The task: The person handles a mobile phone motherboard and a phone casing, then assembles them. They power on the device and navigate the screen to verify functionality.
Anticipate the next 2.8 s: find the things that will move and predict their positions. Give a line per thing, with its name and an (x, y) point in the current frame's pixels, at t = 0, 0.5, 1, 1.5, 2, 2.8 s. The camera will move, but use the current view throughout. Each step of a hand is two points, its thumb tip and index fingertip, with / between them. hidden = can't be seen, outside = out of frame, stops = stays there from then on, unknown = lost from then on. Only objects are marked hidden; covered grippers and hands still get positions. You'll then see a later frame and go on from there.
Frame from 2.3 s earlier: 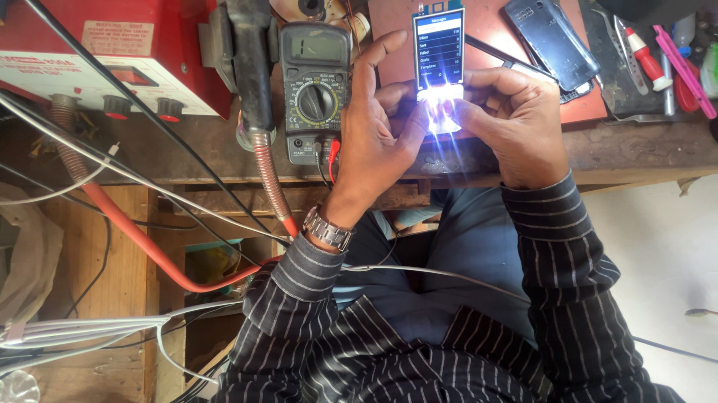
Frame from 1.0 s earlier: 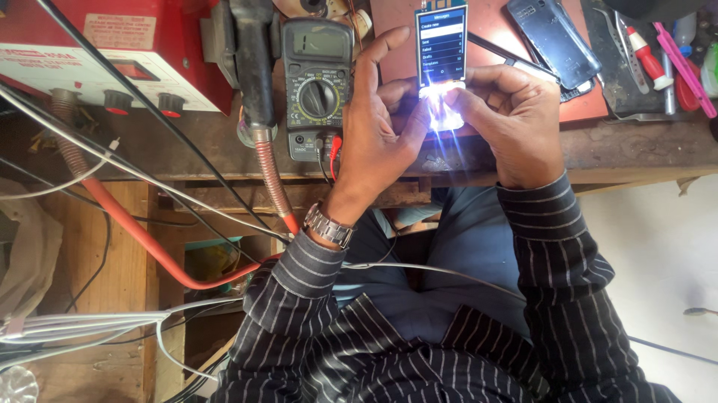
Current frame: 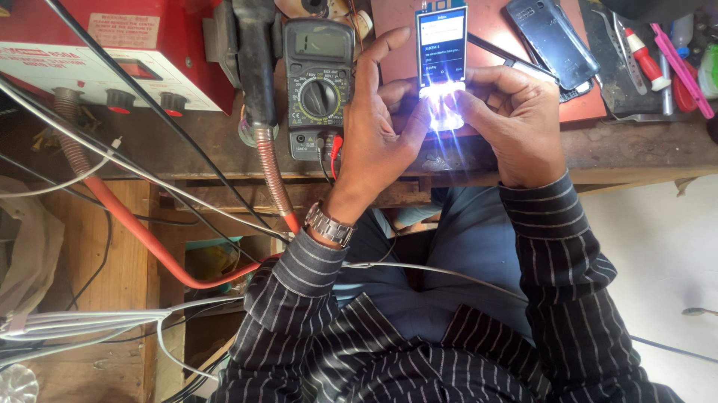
left hand: (430, 104)/(400, 31) (431, 102)/(404, 40) (427, 104)/(416, 41) stops

